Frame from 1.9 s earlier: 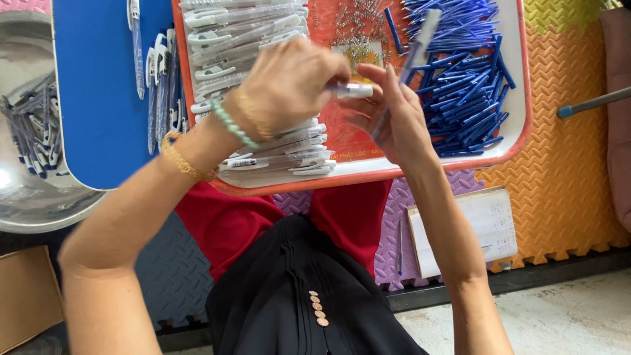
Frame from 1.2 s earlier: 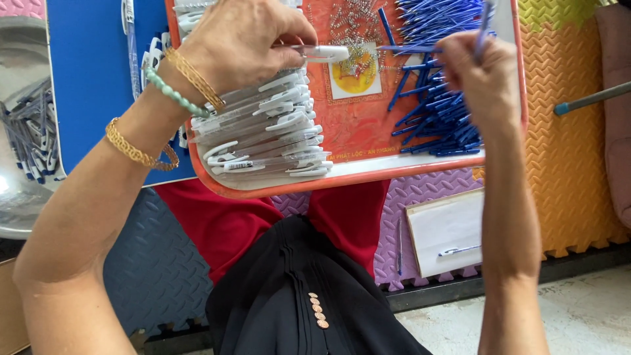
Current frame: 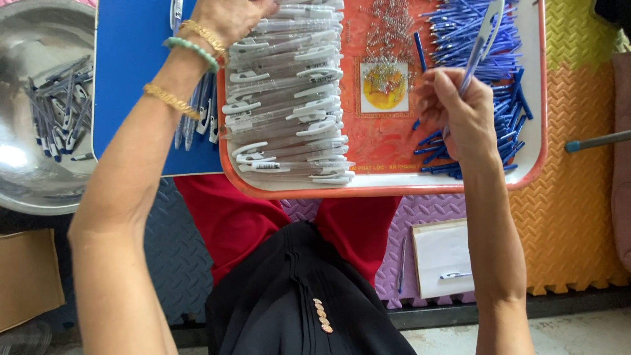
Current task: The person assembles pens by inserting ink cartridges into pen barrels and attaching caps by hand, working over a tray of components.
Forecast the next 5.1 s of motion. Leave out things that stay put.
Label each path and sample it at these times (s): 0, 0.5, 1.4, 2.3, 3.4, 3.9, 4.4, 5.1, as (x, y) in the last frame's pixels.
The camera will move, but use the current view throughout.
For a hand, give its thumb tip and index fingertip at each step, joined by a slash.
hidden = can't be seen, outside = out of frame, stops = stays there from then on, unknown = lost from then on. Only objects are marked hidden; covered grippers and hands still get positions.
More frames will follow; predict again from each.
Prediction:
white and blue click pen: (474, 59) (461, 73) (456, 86) (500, 123) (473, 115) (494, 129) (491, 51) (564, 53)
clear pen with white clip: (175, 20) (175, 20) (174, 26) (420, 74) (396, 103) (387, 105) (402, 141) (390, 146)
blue plunger with ink refill: hidden hidden hidden hidden hidden hidden (420, 106) (485, 84)
left hand: (279, 24)/(278, 24) (239, 76)/(231, 72) (186, 33)/(166, 27) (371, 99)/(385, 68) (373, 120)/(389, 90) (370, 124)/(385, 95) (374, 158)/(401, 116) (374, 152)/(395, 112)
right hand: (438, 75)/(425, 78) (430, 86)/(420, 86) (422, 98)/(415, 101) (446, 103)/(436, 110) (399, 97)/(402, 96) (417, 97)/(412, 104) (440, 80)/(431, 93) (537, 71)/(525, 82)

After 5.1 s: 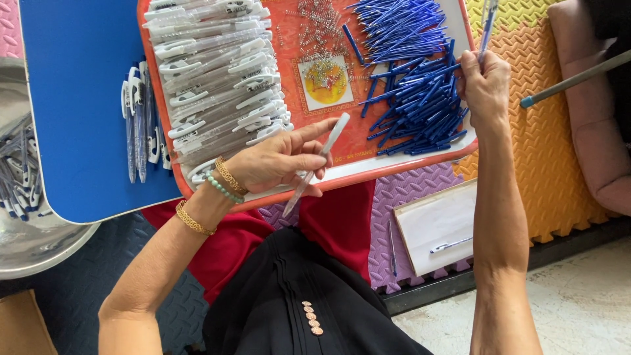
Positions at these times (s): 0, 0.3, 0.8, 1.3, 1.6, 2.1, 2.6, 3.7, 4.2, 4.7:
white and blue click pen: (487, 30) (496, 31) (499, 36) (496, 24) (418, 41) (390, 47) (352, 32) (393, 93) hidden hidden
clear pen with white clip: (317, 165) (354, 94) (368, 50) (356, 30) (337, 29) (266, 41) (209, 52) hidden hidden hidden
clear pen with white clip: hidden hidden hidden hidden hidden hidden hidden (127, 128) (105, 123) (226, 119)
left hand: (323, 163)/(338, 118) (372, 110)/(372, 89) (379, 59)/(373, 53) (380, 32)/(379, 36) (368, 44)/(353, 38) (271, 43)/(279, 39) (222, 63)/(222, 49) (133, 122)/(118, 116) (120, 121)/(100, 95) (238, 127)/(240, 99)
right hand: (467, 50)/(460, 63) (471, 49)/(461, 65) (475, 55)/(470, 67) (473, 40)/(443, 38) (403, 34)/(371, 34) (362, 60)/(355, 52) (347, 49)/(350, 53) (370, 105)/(357, 110) outside (375, 219)/(378, 220)

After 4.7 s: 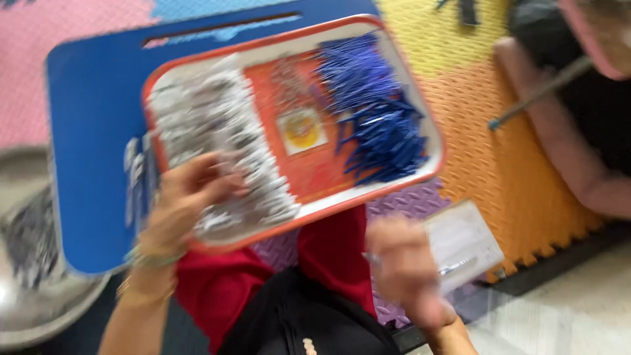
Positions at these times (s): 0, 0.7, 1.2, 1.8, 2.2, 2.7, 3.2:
white and blue click pen: hidden (351, 156) (349, 162) (381, 125) (346, 98) (440, 80) (426, 91)
clear pen with white clip: (225, 173) (274, 176) (275, 180) (280, 188) (287, 212) (285, 223) (316, 171)
blue plunger with ink refill: hidden hidden hidden hidden (314, 150) (380, 122) (371, 128)
left hand: (234, 178)/(235, 156) (277, 183)/(281, 152) (284, 183)/(283, 153) (286, 189)/(293, 160) (292, 212)/(305, 166) (293, 218)/(313, 170) (331, 172)/(335, 140)
right hand: (365, 249)/(369, 250) (293, 161)/(302, 158) (289, 164)/(298, 161) (328, 133)/(313, 149) (324, 118)/(320, 135) (416, 84)/(408, 96) (404, 96)/(398, 105)

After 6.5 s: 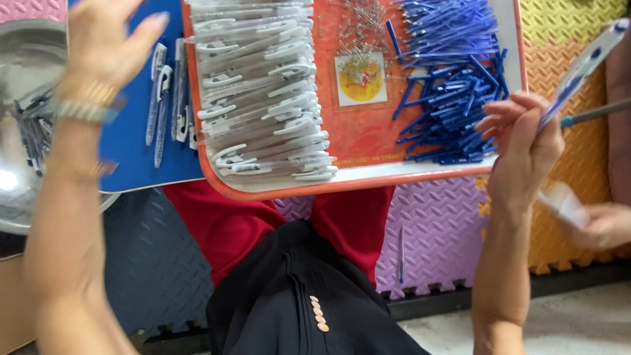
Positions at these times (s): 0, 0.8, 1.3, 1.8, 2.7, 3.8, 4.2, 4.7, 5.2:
white and blue click pen: (564, 94) (398, 154) (394, 156) (393, 156) (442, 133) (456, 95) (455, 88) (430, 90) (420, 91)
white and blue click pen: (155, 94) (155, 94) (149, 103) (143, 107) (283, 104) (427, 130) (432, 138) (441, 136) (422, 136)
clear pen with white clip: (163, 115) (163, 115) (163, 115) (151, 127) (283, 124) (427, 144) (433, 151) (435, 165) (414, 168)
left hand: (166, 15)/outside (142, 109)/(129, 88) (143, 115)/(126, 92) (132, 108)/(123, 93) (278, 132)/(281, 104) (346, 150)/(339, 132) (353, 148)/(346, 133) (352, 145)/(350, 127) (339, 147)/(337, 126)
right hand: (535, 109)/(515, 100) (386, 177)/(370, 165) (381, 180)/(363, 168) (381, 179)/(366, 168) (386, 131)/(386, 115) (387, 111)/(431, 80) (384, 111)/(422, 83) (371, 127)/(399, 99) (369, 123)/(391, 95)

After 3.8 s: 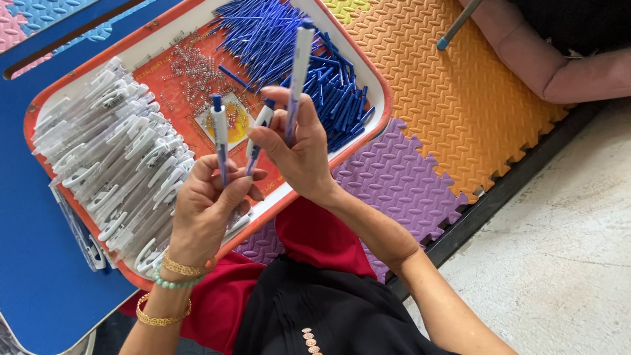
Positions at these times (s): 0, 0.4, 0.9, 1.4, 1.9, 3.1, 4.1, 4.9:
white and blue click pen: (296, 87) (293, 81) (272, 96) (264, 101) (259, 114) (319, 82) (258, 124) (305, 131)
white and blue click pen: (222, 150) (227, 154) (229, 150) (210, 160) (207, 165) (195, 189) (230, 177) (186, 164)
clear pen with white clip: (252, 153) (258, 156) (254, 170) (238, 182) (233, 195) (241, 191) (247, 192) (215, 170)
left hand: (247, 180)/(233, 168) (250, 175)/(238, 165) (246, 173)/(239, 159) (237, 182)/(227, 165) (240, 195)/(227, 175) (237, 197)/(251, 180) (251, 192)/(250, 175) (239, 170)/(232, 144)
right hand: (252, 131)/(268, 87) (252, 131)/(263, 93) (247, 152)/(252, 117) (242, 150)/(242, 118) (236, 161)/(232, 136) (289, 124)/(285, 121) (243, 166)/(243, 143) (242, 150)/(253, 141)

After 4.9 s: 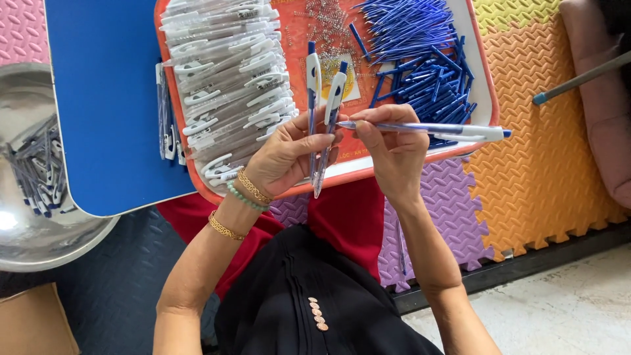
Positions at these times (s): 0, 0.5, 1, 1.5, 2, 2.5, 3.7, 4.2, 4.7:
white and blue click pen: (426, 129) (430, 124) (393, 167) (411, 82) (501, 25) (497, 27) (504, 59) hidden hidden
white and blue click pen: (313, 110) (321, 107) (304, 117) (311, 130) (310, 131) (345, 81) outside (108, 84) (113, 78)
clear pen with white clip: (330, 128) (335, 132) (317, 141) (327, 158) (314, 161) (343, 112) (262, 10) (126, 106) (134, 102)
blue plunger with ink refill: hidden hidden hidden hidden (423, 63) (415, 75) hidden hidden hidden
left hand: (330, 137)/(333, 111) (337, 142)/(339, 112) (320, 148)/(322, 123) (322, 166)/(328, 136) (320, 161)/(329, 138) (365, 110)/(366, 93) (280, 27)/(283, 13) (132, 94)/(135, 64) (139, 97)/(143, 68)
right hand: (356, 121)/(367, 117) (361, 116)/(371, 116) (347, 142)/(350, 141) (375, 108)/(361, 103) (480, 20)/(462, 31) (472, 34)/(458, 45) (488, 55)/(472, 59) (447, 69)/(422, 77) (446, 90)/(429, 80)

